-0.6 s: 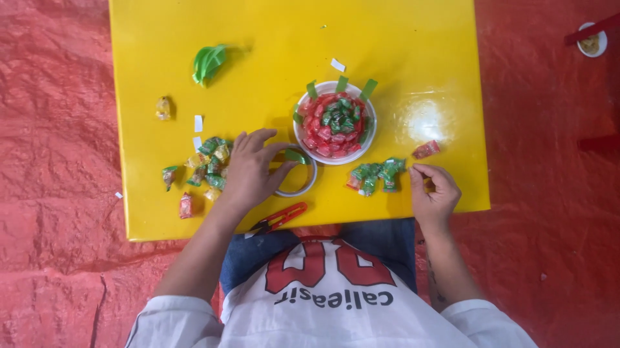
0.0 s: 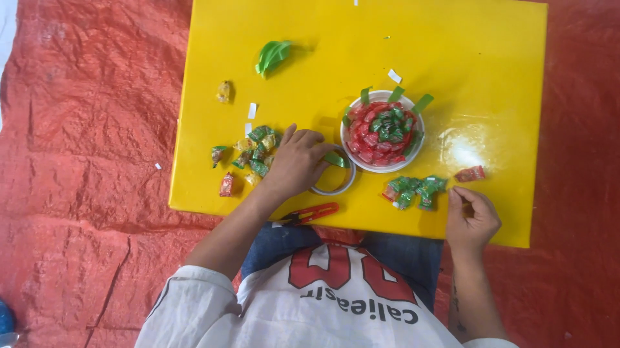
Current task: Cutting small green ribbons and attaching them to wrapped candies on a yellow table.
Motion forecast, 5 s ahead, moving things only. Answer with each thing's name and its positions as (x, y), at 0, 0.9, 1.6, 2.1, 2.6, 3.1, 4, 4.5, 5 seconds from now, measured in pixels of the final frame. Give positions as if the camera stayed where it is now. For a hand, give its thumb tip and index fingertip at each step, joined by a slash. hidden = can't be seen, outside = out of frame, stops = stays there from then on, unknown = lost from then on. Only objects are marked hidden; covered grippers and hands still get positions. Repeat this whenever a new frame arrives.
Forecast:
small green ribbon strip: (334, 159) (332, 157) (265, 45) hidden hidden hidden hidden hidden hidden
yellow wrapped candy: hidden hidden (294, 144) (294, 144) (281, 126) (266, 105) (274, 103) stops
yellow wrapped candy: hidden hidden (290, 172) (290, 172) (290, 172) (290, 172) hidden hidden (269, 139)
left hand: (328, 162)/(332, 148) (330, 162)/(333, 159) (258, 50)/(255, 52) (264, 116)/(266, 105) (291, 141)/(300, 140) (257, 108)/(265, 98) (296, 173)/(297, 168) (291, 173)/(296, 176) (272, 145)/(260, 123)

